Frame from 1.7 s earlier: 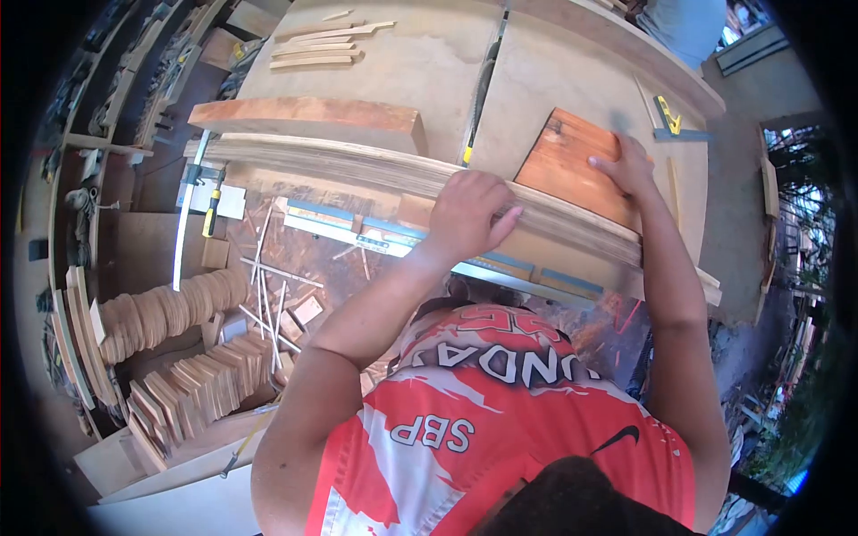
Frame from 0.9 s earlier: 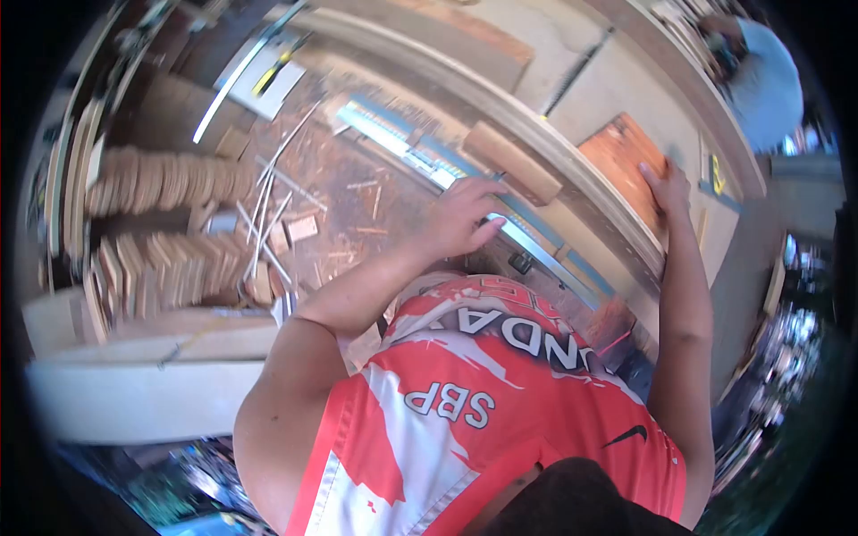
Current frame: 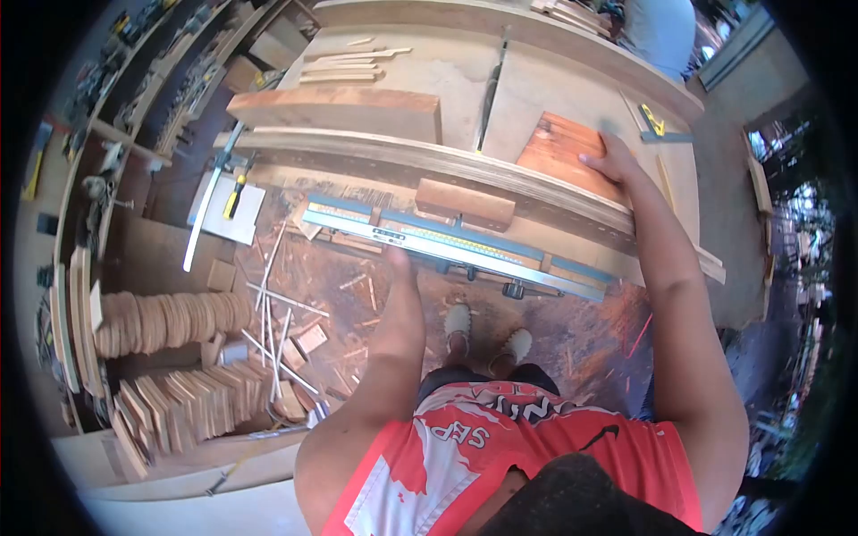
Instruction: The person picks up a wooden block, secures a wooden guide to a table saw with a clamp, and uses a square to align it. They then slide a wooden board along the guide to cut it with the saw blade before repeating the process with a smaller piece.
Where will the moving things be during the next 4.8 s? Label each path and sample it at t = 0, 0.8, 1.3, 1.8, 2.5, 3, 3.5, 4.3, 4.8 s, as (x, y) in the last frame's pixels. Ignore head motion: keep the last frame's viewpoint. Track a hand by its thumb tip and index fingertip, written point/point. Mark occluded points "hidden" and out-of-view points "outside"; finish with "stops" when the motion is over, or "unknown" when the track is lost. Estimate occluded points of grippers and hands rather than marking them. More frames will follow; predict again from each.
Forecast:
orange wooden board: (570, 154) (567, 155) (570, 151) (567, 140) (563, 147) (568, 156) (571, 167) (606, 170) (608, 160)
plywood crosscut sled: (483, 121) (557, 126) (542, 140) (532, 131) (524, 135) (489, 134) (488, 132) stops
left hand: (392, 225)/(399, 223) (614, 191)/(602, 194) (613, 196)/(601, 198) (613, 196)/(597, 198) (616, 196)/(599, 198) (381, 253)/(396, 244) (400, 287)/(392, 283) (327, 181)/(320, 172) (362, 79)/(342, 100)
right hand: (582, 154)/(600, 129) (585, 165)/(604, 133) (586, 166)/(607, 135) (584, 164)/(606, 134) (581, 167)/(599, 134) (585, 164)/(598, 131) (593, 171)/(603, 132) (644, 173)/(648, 153) (566, 208)/(576, 188)

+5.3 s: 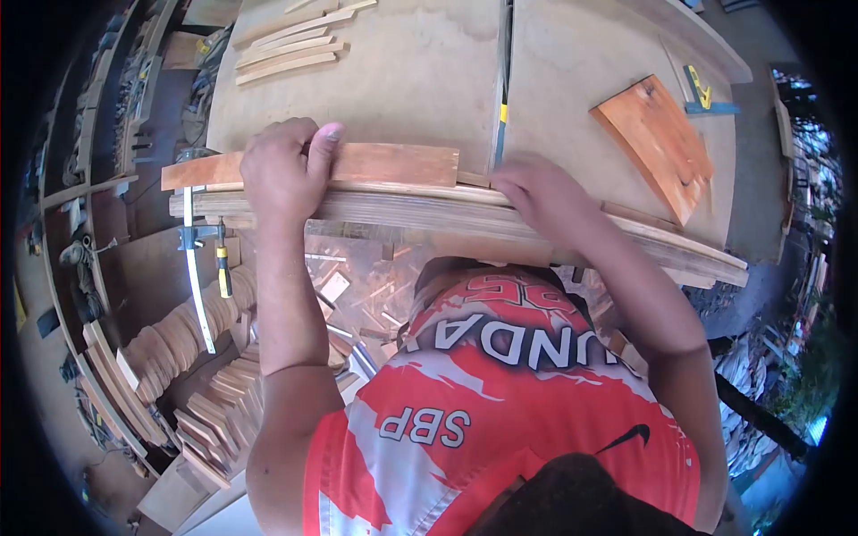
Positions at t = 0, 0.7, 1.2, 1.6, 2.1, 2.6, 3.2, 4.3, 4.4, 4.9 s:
small wooden block: (473, 178) (499, 228) (394, 392) (251, 411) (154, 328) (114, 193) (146, 70) outside stops
left hand: (343, 120)/(313, 147) (358, 200)/(345, 191) (402, 389)/(386, 375) (263, 411)/(253, 403) (157, 331)/(152, 324) (121, 191)/(121, 182) (145, 75)/(145, 76) outside outside outside
right hand: (502, 186)/(498, 173) (507, 223)/(500, 206) (404, 393)/(385, 372) (257, 416)/(248, 404) (138, 342)/(137, 334) (114, 196)/(114, 187) (149, 68)/(150, 64) outside outside outside

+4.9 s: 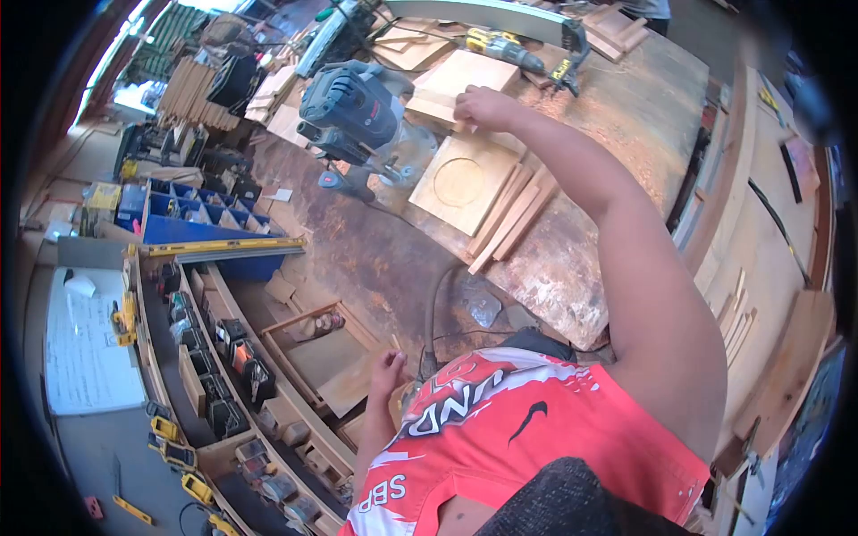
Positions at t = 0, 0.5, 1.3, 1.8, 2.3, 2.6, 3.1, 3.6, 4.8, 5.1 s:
small wooden block: (465, 127) (473, 359) (672, 453) (770, 462) hidden hidden hidden (822, 193) (768, 118) (768, 118)
left hand: (402, 351)/(404, 352) (476, 365)/(481, 355) (671, 473)/(679, 457) (769, 479)/(769, 472) unknown
right hand: (471, 122)/(463, 117) (494, 374)/(492, 359) (645, 522)/(654, 515) (698, 494)/(697, 492) (737, 487)/(734, 492) (779, 441)/(778, 441) unknown

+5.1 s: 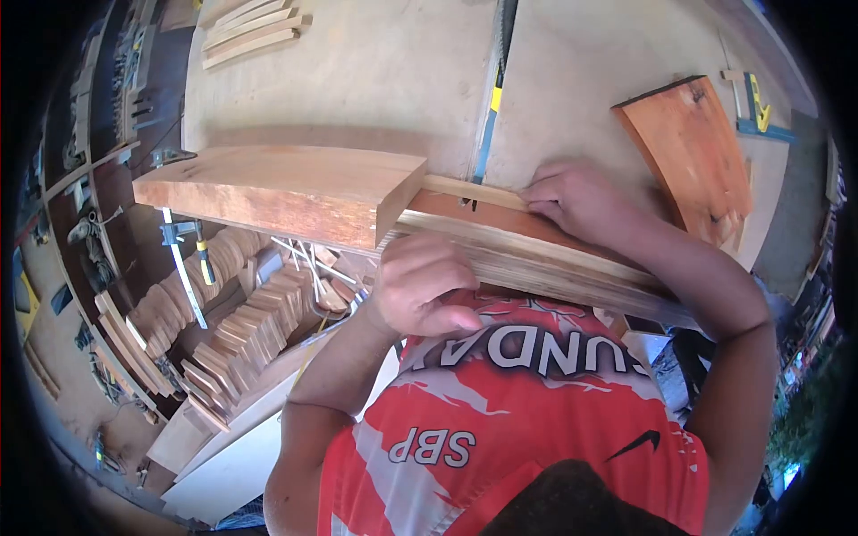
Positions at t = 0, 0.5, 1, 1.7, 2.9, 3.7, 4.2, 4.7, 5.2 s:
orange wooden board: (690, 157) (680, 155) (682, 155) (688, 160) (652, 144) (610, 163) stops
thin brown wooden strip: hidden (673, 277) (676, 269) (678, 269) (648, 262) hidden hidden hidden hidden
left hand: (482, 331)/(466, 280) (529, 250)/(518, 241) (642, 234)/(643, 233) (649, 245)/(652, 239) (600, 218)/(603, 217) (494, 289)/(497, 270) (433, 295)/(417, 279) (466, 294)/(457, 284) (535, 288)/(519, 277)
right hand: (533, 207)/(535, 204) (700, 163)/(731, 127) (706, 166)/(732, 128) (715, 180)/(738, 154) (681, 115)/(689, 86) (631, 131)/(641, 90) (634, 150)/(659, 100) (633, 172)/(673, 115) (626, 171)/(666, 108)

